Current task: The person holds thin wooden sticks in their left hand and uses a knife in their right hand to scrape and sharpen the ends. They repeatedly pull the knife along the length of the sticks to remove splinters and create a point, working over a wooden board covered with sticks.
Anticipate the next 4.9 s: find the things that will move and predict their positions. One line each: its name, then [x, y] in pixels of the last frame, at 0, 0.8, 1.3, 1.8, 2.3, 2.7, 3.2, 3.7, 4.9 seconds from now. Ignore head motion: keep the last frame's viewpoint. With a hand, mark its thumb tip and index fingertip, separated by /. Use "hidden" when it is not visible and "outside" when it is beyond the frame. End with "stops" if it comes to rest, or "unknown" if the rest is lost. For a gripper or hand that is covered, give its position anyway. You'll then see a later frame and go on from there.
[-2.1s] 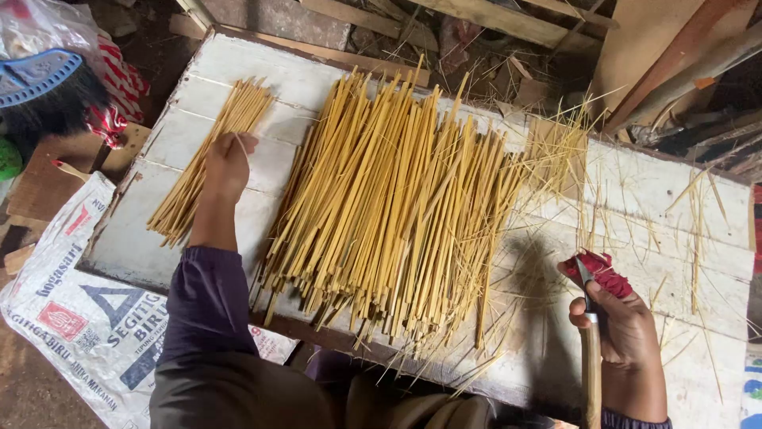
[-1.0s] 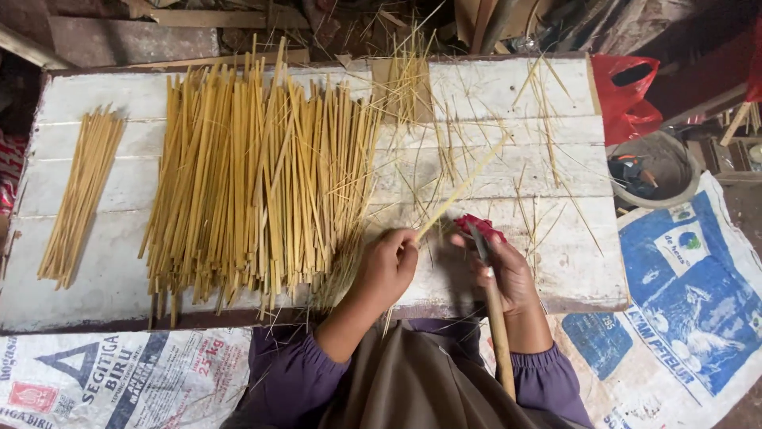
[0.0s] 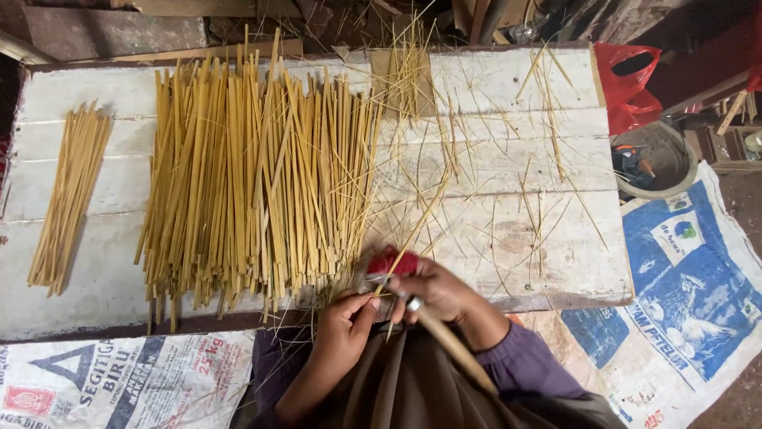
wooden-handled knife: [438, 330] [470, 296] [441, 314] [479, 262] [436, 285] [411, 327] [420, 339] [418, 329] [496, 283]
thin bamboo stick: [412, 238] [406, 250] [404, 243] [404, 247] [384, 250] [396, 254] [400, 259] [403, 261] [418, 262]
left hand: [376, 301]/[383, 297] [370, 308]/[370, 295] [364, 303]/[366, 296] [364, 303]/[366, 297] [349, 307]/[349, 303] [357, 306]/[361, 298] [362, 305]/[366, 300] [367, 298]/[370, 293] [364, 313]/[367, 304]
right hand: [391, 284]/[376, 277] [432, 236]/[430, 188] [406, 265]/[418, 271] [458, 194]/[443, 181] [402, 240]/[396, 246] [376, 292]/[361, 280] [383, 299]/[376, 291] [384, 292]/[376, 294] [469, 225]/[466, 219]

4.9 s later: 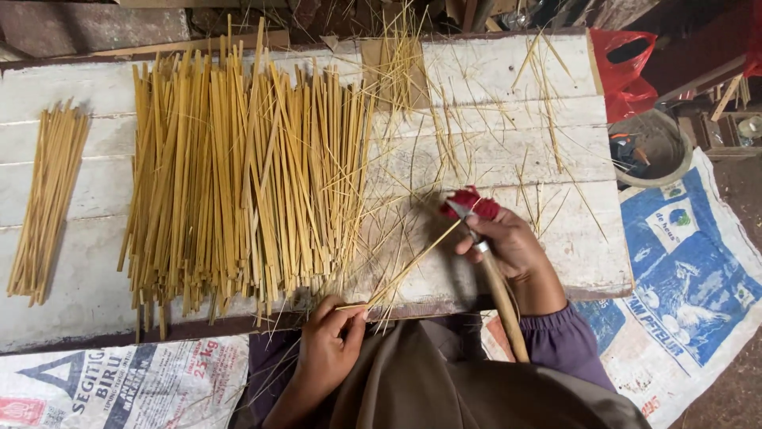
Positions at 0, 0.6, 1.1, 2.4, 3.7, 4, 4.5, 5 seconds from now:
wooden-handled knife: [497, 280] [464, 307] [461, 315] [499, 304] [467, 290] [432, 326] [470, 290] [460, 288]
thin bamboo stick: [417, 260] [405, 267] [403, 274] [414, 269] [400, 267] stops
left hand: [362, 314]/[365, 305] [380, 304]/[375, 278] [382, 303]/[383, 305] [344, 324]/[348, 293] [368, 316]/[374, 307] stops
right hand: [468, 221]/[464, 215] [432, 251]/[418, 232] [424, 259]/[407, 247] [480, 237]/[462, 230] [434, 232]/[430, 233] [394, 287]/[380, 280] [438, 227]/[420, 215] [431, 233]/[432, 235]

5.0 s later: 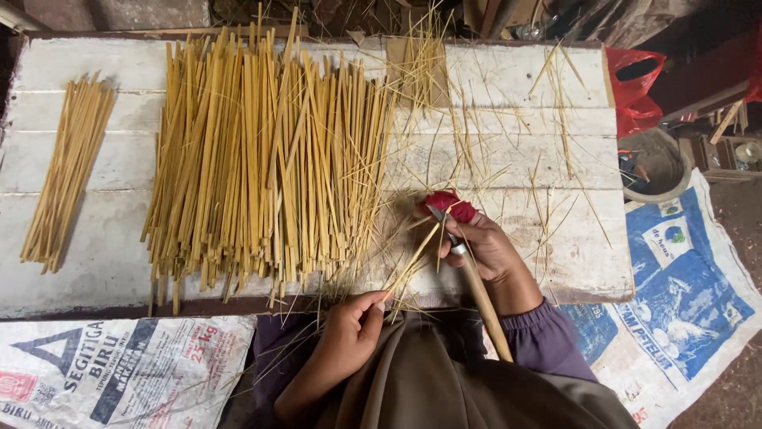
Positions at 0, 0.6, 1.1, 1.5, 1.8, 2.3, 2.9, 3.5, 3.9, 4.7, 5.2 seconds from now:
wooden-handled knife: [474, 280] [442, 323] [437, 327] [434, 315] [470, 299] [438, 317] [432, 317] [470, 296] [466, 294] [432, 333] [479, 309]
thin bamboo stick: [414, 256] [407, 256] [407, 261] [402, 256] [407, 256] [404, 255] [404, 257] [411, 256] [404, 256] [403, 265] [249, 299]
left hand: [381, 305]/[390, 293] [378, 303]/[390, 294] [378, 306]/[388, 301] [374, 297]/[376, 295] [370, 299]/[370, 296] [372, 291]/[370, 290] [370, 290]/[367, 292] [369, 295]/[366, 298] [358, 294]/[355, 294] [378, 296]/[379, 299] [306, 295]/[301, 278]
right hand: [448, 225]/[450, 227] [410, 278]/[392, 250] [401, 292]/[381, 277] [406, 273]/[394, 267] [440, 241]/[422, 217] [403, 268]/[385, 241] [398, 276]/[395, 274] [436, 246]/[416, 236] [440, 240]/[440, 242] [392, 295]/[386, 295] [466, 262]/[451, 234]

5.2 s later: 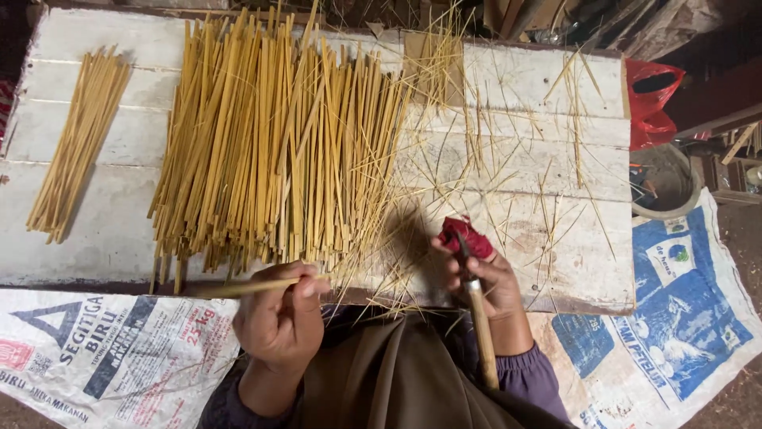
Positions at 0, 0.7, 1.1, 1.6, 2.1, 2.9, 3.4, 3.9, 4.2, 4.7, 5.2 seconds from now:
wooden-handled knife: [479, 312] [421, 335] [484, 287] [527, 278] [488, 292] [372, 230] [248, 200] [292, 204] [320, 229] [369, 253] [378, 238]
thin bamboo stick: [252, 287] [398, 266] [419, 256] [406, 270] [406, 264] [270, 170] [99, 179] hidden hidden hidden hidden
left hand: [309, 287]/[305, 270] [372, 302]/[376, 296] [372, 306]/[374, 304] [358, 301]/[361, 297] [352, 311]/[353, 310] [231, 288]/[226, 279] [90, 234]/[89, 237] [277, 252]/[258, 230] [345, 223]/[345, 211] [407, 279]/[404, 270] [415, 277]/[405, 272]
right hand: [468, 265]/[455, 236] [387, 291]/[379, 295] [462, 222]/[449, 219] [526, 202]/[520, 185] [464, 234]/[458, 220] [306, 164]/[284, 143] [115, 141]/[113, 138] [215, 95]/[203, 74] [353, 168]/[354, 127] [425, 324]/[396, 302] [417, 303]/[405, 292]

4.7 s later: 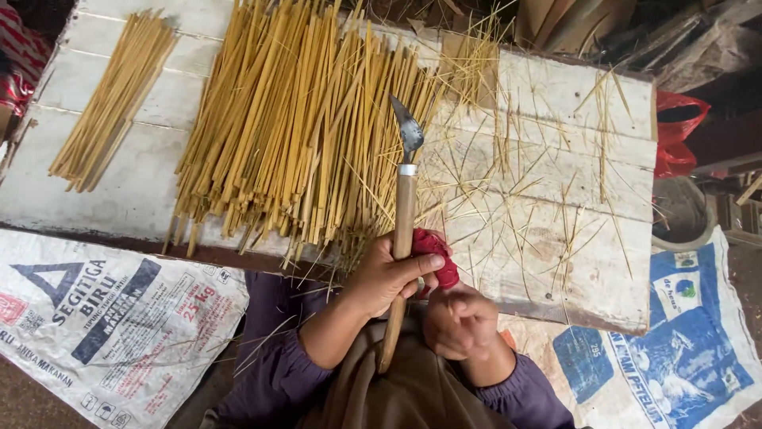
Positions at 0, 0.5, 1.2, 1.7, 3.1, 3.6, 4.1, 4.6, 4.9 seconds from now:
wooden-handled knife: [404, 232] [413, 219] [489, 247] [490, 269] [555, 247] [513, 142] [552, 200] [542, 299] [579, 332]
thin bamboo stick: hidden hidden hidden hidden [491, 158] [375, 145] [441, 127] [552, 230] [585, 269]
loose bamboo shavings: [446, 167] [446, 167] [446, 167] [414, 203] [487, 67] [490, 23] hidden hidden hidden
left hand: [439, 262]/[437, 254] [447, 261]/[437, 257] [430, 265]/[427, 242] [414, 297]/[401, 241] [438, 173]/[436, 177] [428, 199]/[435, 200] [399, 211]/[397, 197] [417, 214]/[409, 195] [401, 212]/[390, 185]
right hand: [454, 309]/[430, 282] [444, 290]/[433, 278] [514, 201]/[503, 208] [509, 212]/[503, 221] [563, 178]/[556, 178] [485, 64]/[480, 68] [532, 137]/[516, 139] [545, 218]/[536, 193] [596, 262]/[569, 254]

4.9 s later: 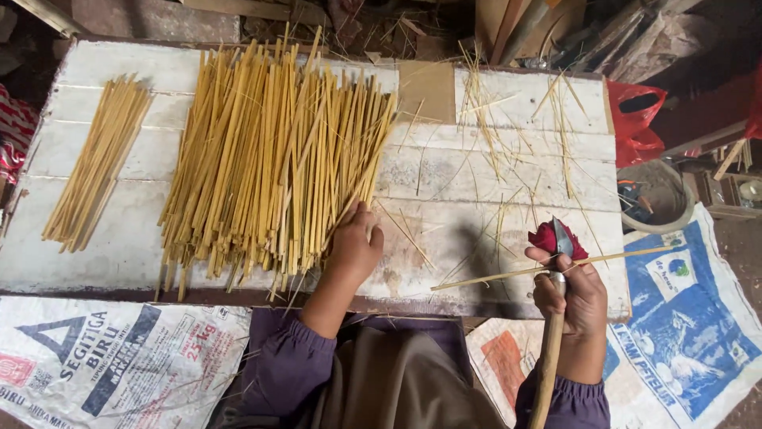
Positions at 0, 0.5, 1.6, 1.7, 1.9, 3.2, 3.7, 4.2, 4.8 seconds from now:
wooden-handled knife: [554, 328] [490, 317] [482, 296] [460, 300] [419, 331] [503, 267] [518, 266] [506, 280] [527, 274]
thin bamboo stick: [552, 267] [468, 264] [408, 254] [405, 250] [409, 250] [412, 251] [417, 254] [420, 247] [408, 247]
left hand: [378, 231]/[365, 207] [422, 309]/[422, 291] [361, 300]/[359, 283] [363, 293]/[363, 280] [369, 295]/[372, 281] [359, 301]/[366, 295] [356, 309]/[359, 304] [360, 297]/[365, 292] [359, 298]/[358, 293]
right hand: [561, 259]/[536, 254] [479, 250]/[461, 223] [454, 220]/[442, 211] [436, 231]/[423, 216] [383, 279]/[370, 272] [493, 189]/[485, 175] [506, 187]/[497, 164] [488, 202]/[473, 185] [523, 196]/[517, 163]

